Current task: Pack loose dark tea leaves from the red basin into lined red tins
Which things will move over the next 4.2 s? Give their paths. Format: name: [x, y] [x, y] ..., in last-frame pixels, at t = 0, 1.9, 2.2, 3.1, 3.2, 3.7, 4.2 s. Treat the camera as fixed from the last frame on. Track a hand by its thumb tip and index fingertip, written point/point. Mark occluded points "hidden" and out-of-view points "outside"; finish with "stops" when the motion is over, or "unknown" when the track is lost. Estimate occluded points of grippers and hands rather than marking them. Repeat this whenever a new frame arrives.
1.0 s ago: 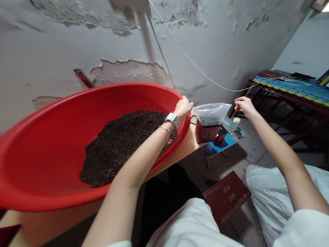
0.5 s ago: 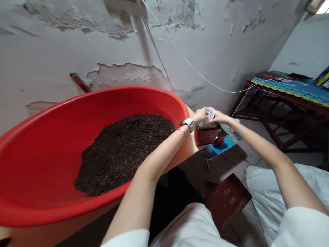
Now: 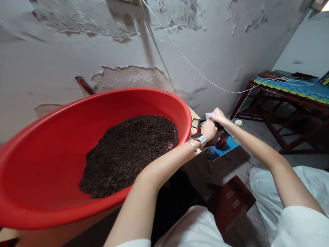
red tea tin: [212, 137] [212, 137] [212, 137] [211, 138] [211, 138] [210, 139] [238, 128]
clear plastic liner bag: [210, 119] [213, 127] [210, 126] hidden hidden hidden hidden
black tin lid: [195, 123] [204, 117] [228, 99] [211, 125] [212, 125] [212, 125] [251, 118]
left hand: [214, 127]/[212, 126] [212, 138]/[215, 130] [206, 113]/[207, 115] [207, 137]/[209, 122] [206, 138]/[209, 123] [206, 138]/[209, 122] [195, 142]/[200, 129]
right hand: [210, 118]/[211, 115] [205, 116]/[207, 112] [233, 102]/[233, 103] [218, 120]/[216, 126] [218, 121]/[218, 127] [217, 133]/[216, 115] [245, 128]/[259, 120]

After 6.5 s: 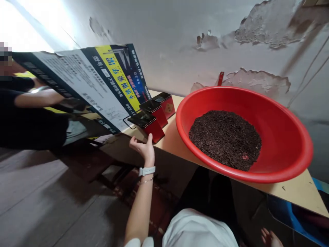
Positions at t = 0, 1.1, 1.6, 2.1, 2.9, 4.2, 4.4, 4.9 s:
red tea tin: [151, 128] [136, 136] [190, 177] outside [308, 185] [312, 188] [316, 185] [312, 191]
black tin lid: [138, 119] [117, 134] [171, 160] outside outside outside stops
clear plastic liner bag: hidden hidden hidden outside hidden [318, 188] [318, 188] [309, 174]
left hand: [150, 135]/[134, 135] [151, 137]/[125, 141] unknown
right hand: [267, 229]/[270, 229] [259, 229]/[261, 228] [303, 236]/[303, 233] outside outside unknown

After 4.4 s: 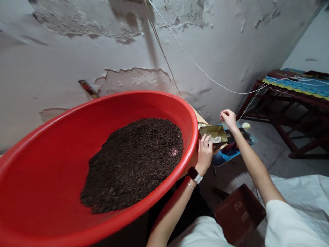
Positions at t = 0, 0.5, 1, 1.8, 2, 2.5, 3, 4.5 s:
red tea tin: [213, 137] [214, 142] [216, 142] [216, 143] [215, 145] [214, 140] [217, 139] [217, 141]
clear plastic liner bag: [214, 138] [208, 133] [214, 129] [214, 134] [214, 135] [211, 132] [215, 131] [214, 131]
left hand: [211, 145]/[213, 142] [210, 144]/[211, 139] [210, 144]/[211, 136] [218, 142]/[218, 142] [217, 145]/[209, 146] [208, 145]/[201, 133] [210, 140]/[202, 127] [205, 136]/[205, 131]
right hand: [219, 114]/[218, 116] [208, 133]/[207, 133] [228, 125]/[227, 124] [222, 143]/[223, 144] [224, 136]/[225, 133] [218, 140]/[211, 122] [219, 120]/[219, 122] [224, 119]/[222, 124]

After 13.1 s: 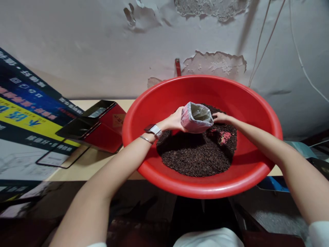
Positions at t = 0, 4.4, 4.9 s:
red tea tin: hidden [197, 119] [197, 112]
clear plastic liner bag: hidden [199, 115] [195, 99]
right hand: [210, 123]/[210, 121] [209, 95]/[210, 98] [218, 93]/[214, 101]

